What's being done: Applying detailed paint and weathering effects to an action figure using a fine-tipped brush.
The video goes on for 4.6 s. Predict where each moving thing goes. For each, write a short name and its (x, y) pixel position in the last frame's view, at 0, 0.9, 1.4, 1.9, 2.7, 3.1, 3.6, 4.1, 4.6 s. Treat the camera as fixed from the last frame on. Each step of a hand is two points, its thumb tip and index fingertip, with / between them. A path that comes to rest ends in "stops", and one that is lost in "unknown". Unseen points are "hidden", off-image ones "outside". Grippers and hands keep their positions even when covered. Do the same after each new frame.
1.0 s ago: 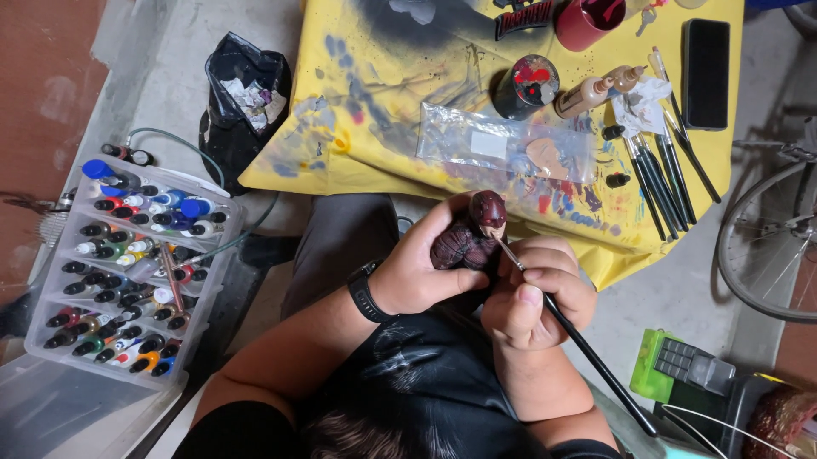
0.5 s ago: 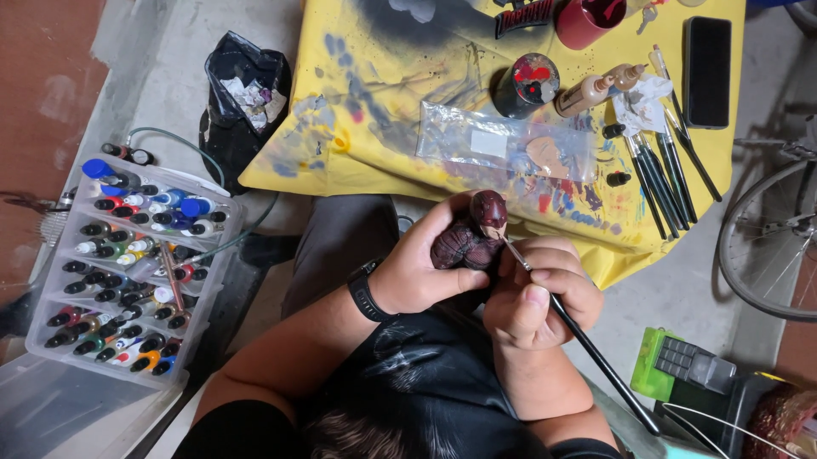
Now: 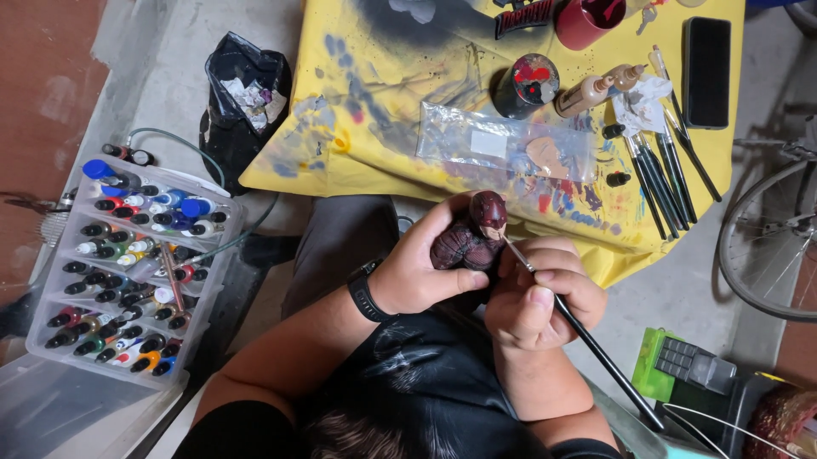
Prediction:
dark red Daredevil action figure: (468, 241) (469, 241) (474, 237) (473, 238) (464, 238) (469, 241) (465, 238) (485, 232) (556, 250)
fine-tipped black paintbrush: (583, 334) (584, 335) (597, 337) (597, 336) (569, 331) (545, 345) (544, 339) (566, 340) (601, 388)
left hand: (489, 279)/(483, 198) (490, 280)/(486, 195) (497, 269)/(485, 193) (496, 270)/(485, 195) (477, 278)/(497, 189) (467, 285)/(500, 193) (465, 279)/(495, 188) (475, 253)/(517, 193) (533, 249)/(556, 202)
right hand: (542, 288)/(539, 283) (539, 292)/(539, 285) (555, 285)/(551, 278) (549, 277)/(545, 273) (517, 282)/(524, 279) (497, 293)/(500, 286) (494, 295)/(493, 284) (531, 314)/(528, 299) (570, 357)/(586, 349)

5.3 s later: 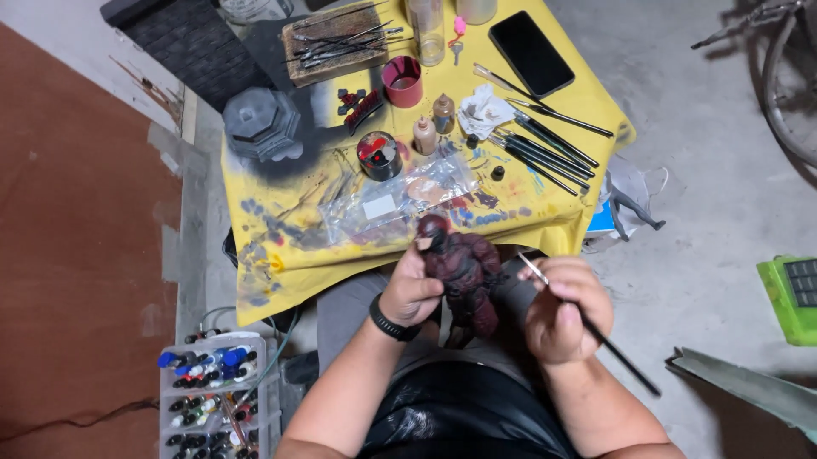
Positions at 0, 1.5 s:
dark red Daredevil action figure: (461, 270) (419, 248)
fine-tipped black paintbrush: (590, 326) (500, 305)
left hand: (448, 288)/(441, 226) (416, 281)/(395, 223)
right hand: (571, 311)/(551, 290) (476, 296)/(474, 283)

